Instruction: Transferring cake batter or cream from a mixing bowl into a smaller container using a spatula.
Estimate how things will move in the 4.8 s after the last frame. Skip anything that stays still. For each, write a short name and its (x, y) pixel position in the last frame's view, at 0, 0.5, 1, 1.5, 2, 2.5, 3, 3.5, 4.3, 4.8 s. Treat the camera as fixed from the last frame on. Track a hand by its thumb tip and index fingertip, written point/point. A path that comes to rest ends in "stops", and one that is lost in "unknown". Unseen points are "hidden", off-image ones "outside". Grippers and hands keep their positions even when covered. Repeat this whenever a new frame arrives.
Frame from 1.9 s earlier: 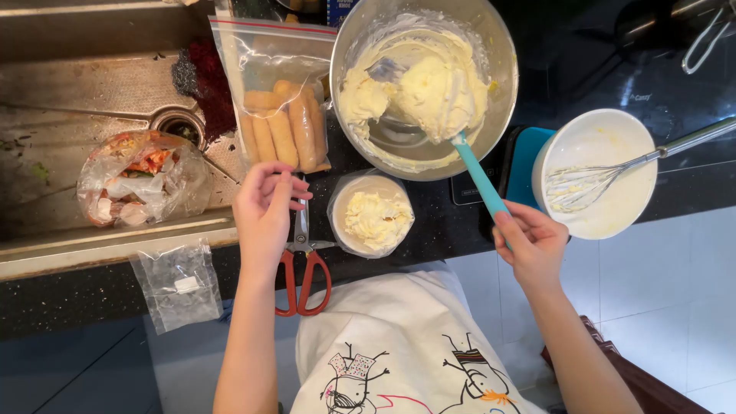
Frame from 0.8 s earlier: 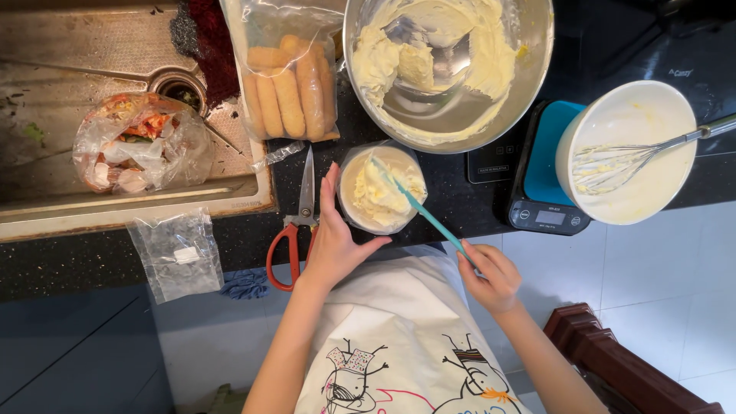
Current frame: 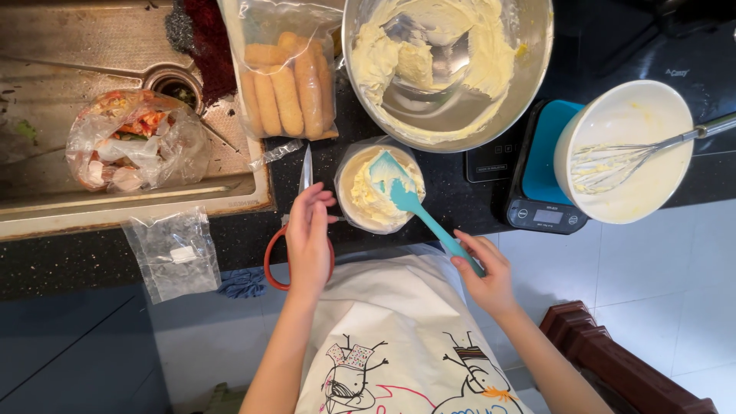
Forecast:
teal silicone spatula: (425, 216) (425, 212) (447, 217) (514, 231) (526, 176) (512, 104) (465, 76) (444, 84) (492, 101) (518, 143)
left hand: (321, 204)/(320, 186) (332, 179)/(341, 186) (330, 179)/(338, 187) (328, 182)/(335, 190) (302, 156)/(315, 163) (368, 98)/(349, 60) (364, 100)/(354, 60) (365, 101)/(352, 56) (336, 116)/(313, 75) (310, 163)/(305, 134)
right hand: (453, 258)/(457, 233) (452, 249)/(454, 226) (482, 252)/(483, 231) (555, 270)/(549, 246) (571, 222)/(558, 207) (545, 116)/(538, 110) (494, 80)/(486, 73) (480, 94)/(469, 85) (542, 126)/(524, 119) (574, 177)/(558, 162)

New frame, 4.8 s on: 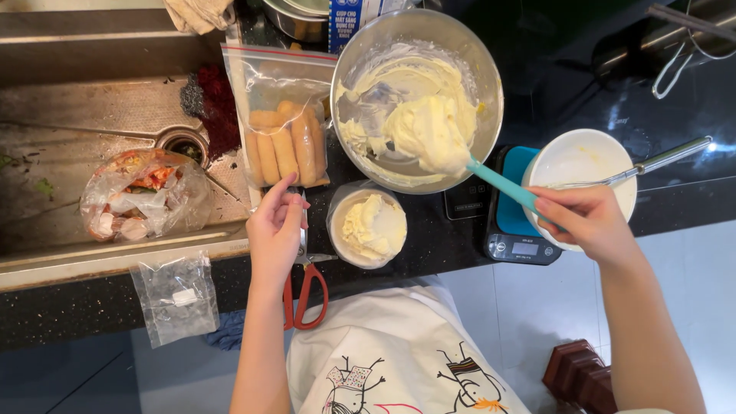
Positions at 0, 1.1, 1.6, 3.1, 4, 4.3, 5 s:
teal silicone spatula: (489, 176) (436, 232) (439, 243) (412, 253) (434, 262) (444, 258) (484, 206)
left hand: (299, 200)/(295, 174) (322, 216)/(330, 215) (324, 215)/(328, 215) (316, 210)/(322, 212) (319, 213)/(323, 216) (318, 212)/(322, 216) (306, 213)/(313, 212)
right hand: (541, 204)/(526, 192) (490, 254)/(480, 236) (487, 265)/(485, 250) (430, 271)/(433, 251) (466, 290)/(461, 272) (469, 287)/(461, 272) (520, 263)/(517, 239)

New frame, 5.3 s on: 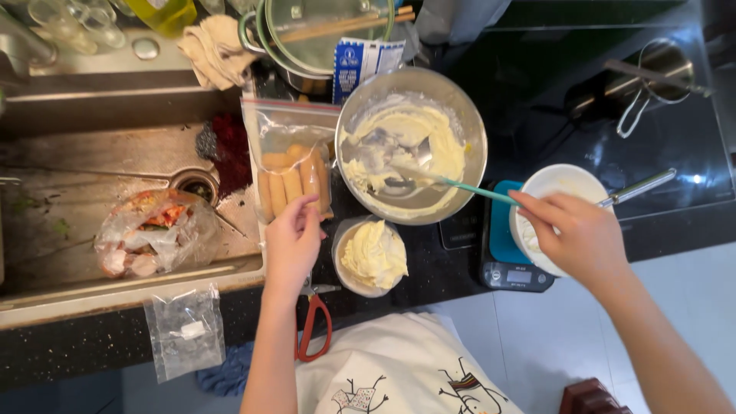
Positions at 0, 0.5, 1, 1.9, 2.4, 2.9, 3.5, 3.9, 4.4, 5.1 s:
teal silicone spatula: (462, 186) (449, 171) (463, 190) (487, 200) stops
steel mixing bowl: (411, 145) (411, 145) (409, 144) (445, 146) (445, 146) (445, 146) (445, 146) (445, 146) (441, 151) (537, 174)
teal and black kitchen scale: (515, 238) (515, 238) (515, 238) (515, 238) (524, 246) (561, 245) (608, 223) (624, 225) stops
white bowl: (561, 216) (561, 216) (561, 216) (561, 216) (563, 225) (596, 222) (653, 203) (674, 205) stops
metal whisk: (600, 205) (600, 205) (600, 205) (600, 205) (599, 216) (630, 210) (678, 193) (696, 198) stops
left hand: (314, 209)/(317, 198) (354, 197)/(345, 174) (349, 161)/(348, 154) (379, 207)/(356, 178) (517, 287)/(495, 255) (538, 282)/(526, 259) (586, 262)/(570, 241) (558, 284)/(550, 271) (475, 294)/(477, 292) (475, 254)/(464, 242)
right hand: (527, 215)/(512, 193) (498, 186)/(488, 172) (469, 230)/(498, 182) (565, 283)/(557, 279) (555, 277)/(550, 274) (586, 273)/(583, 272) (626, 252)/(625, 254) (628, 278)/(615, 278) (481, 177)/(476, 173) (569, 215)/(565, 211)

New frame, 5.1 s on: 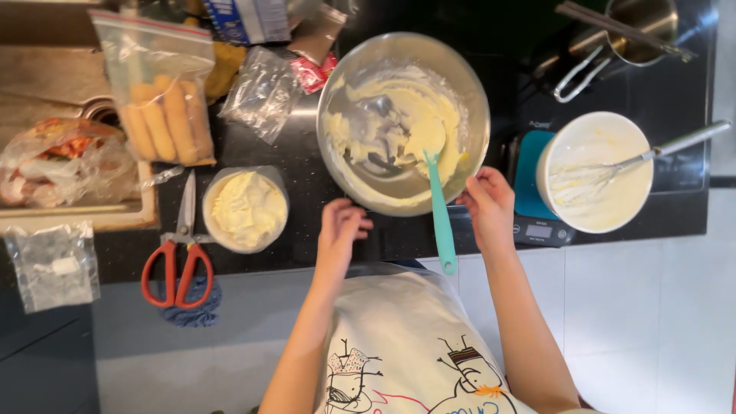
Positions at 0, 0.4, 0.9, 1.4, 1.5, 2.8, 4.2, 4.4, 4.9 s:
teal silicone spatula: (437, 195) (435, 207) (438, 214) (433, 174) (426, 151) (442, 205) (431, 213) (406, 227) (291, 232)
steel mixing bowl: (404, 124) (399, 143) (404, 143) (386, 152) (387, 166) (402, 168) (405, 149) stops
left hand: (355, 217)/(351, 202) (396, 216)/(356, 188) (386, 204)/(335, 173) (322, 164)/(316, 114) (330, 148)/(337, 102) (326, 178)/(333, 131) (336, 261)/(308, 216) (282, 314)/(270, 279) (163, 221)/(174, 201)
right hand: (472, 177)/(471, 173) (434, 248)/(431, 255) (456, 255)/(442, 251) (491, 195)/(465, 164) (489, 153)/(451, 133) (480, 230)/(480, 218) (470, 252)/(453, 254) (449, 268)/(432, 267) (321, 268)/(320, 254)

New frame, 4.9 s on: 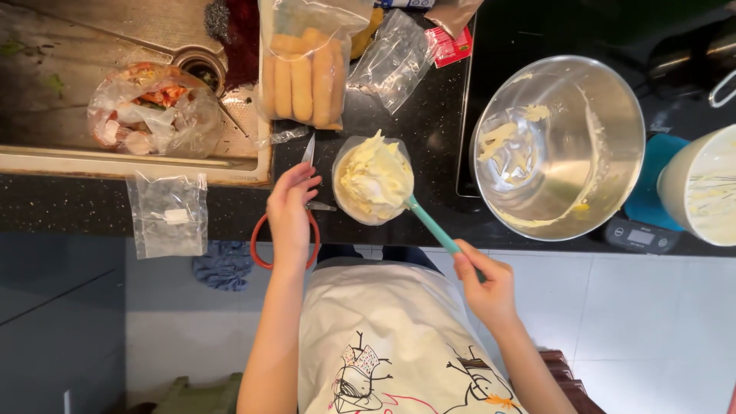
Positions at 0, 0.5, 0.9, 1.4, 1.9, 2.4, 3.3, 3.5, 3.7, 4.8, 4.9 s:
teal silicone spatula: (421, 214) (418, 211) (424, 215) (427, 219) (441, 221) (437, 200) (437, 198) (456, 205) (473, 211) (658, 169) (642, 176)
steel mixing bowl: (558, 147) (558, 147) (558, 147) (558, 147) (558, 147) (558, 147) (558, 147) (558, 147) (558, 147) (544, 157) (543, 159)
left hand: (300, 182)/(308, 163) (320, 179)/(336, 170) (321, 175)/(330, 176) (321, 173)/(330, 175) (319, 173)/(328, 173) (309, 172)/(324, 169) (303, 170)/(319, 166) (295, 169)/(310, 166) (277, 175)/(294, 173) (492, 151)/(484, 132) (485, 165)/(479, 149)
right hand: (457, 255)/(453, 241) (449, 249)/(450, 231) (447, 250)/(452, 233) (455, 260)/(456, 245) (457, 261)/(452, 247) (468, 248)/(467, 230) (493, 243)/(489, 224) (508, 252)/(495, 239) (523, 256)/(501, 248) (728, 176)/(705, 159) (710, 188)/(676, 166)

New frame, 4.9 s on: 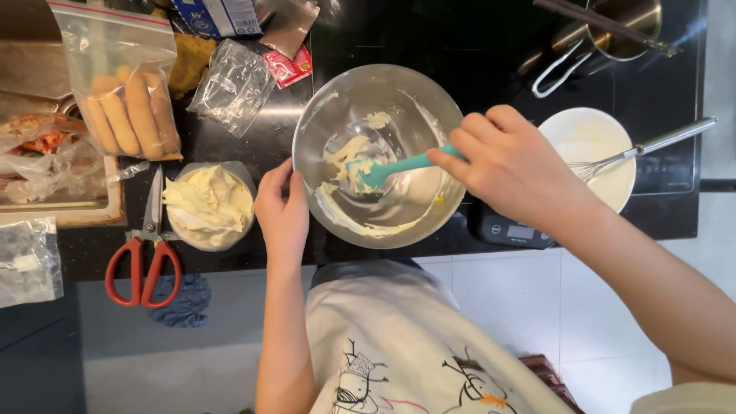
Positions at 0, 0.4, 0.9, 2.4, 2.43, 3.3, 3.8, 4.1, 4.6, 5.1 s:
teal silicone spatula: (412, 163) (389, 161) (418, 116) (450, 134) (453, 135) (427, 249) (391, 269) (400, 233) (380, 245) (380, 237)
steel mixing bowl: (381, 156) (390, 181) (379, 213) (389, 208) (389, 208) (396, 164) (400, 159) (391, 151) stops
left hand: (296, 173)/(295, 159) (310, 158)/(315, 145) (314, 169)/(329, 147) (322, 175)/(337, 154) (322, 175)/(337, 152) (313, 174)/(316, 154) (318, 190)/(317, 169) (312, 191)/(308, 172) stops
right hand: (472, 164)/(437, 148) (442, 152)/(412, 134) (462, 95)/(438, 88) (522, 116)/(491, 103) (528, 120)/(496, 106) (463, 287)/(464, 274) (421, 295)/(406, 304) (426, 280)/(409, 280) (414, 306)/(411, 271) (411, 291)/(407, 262)

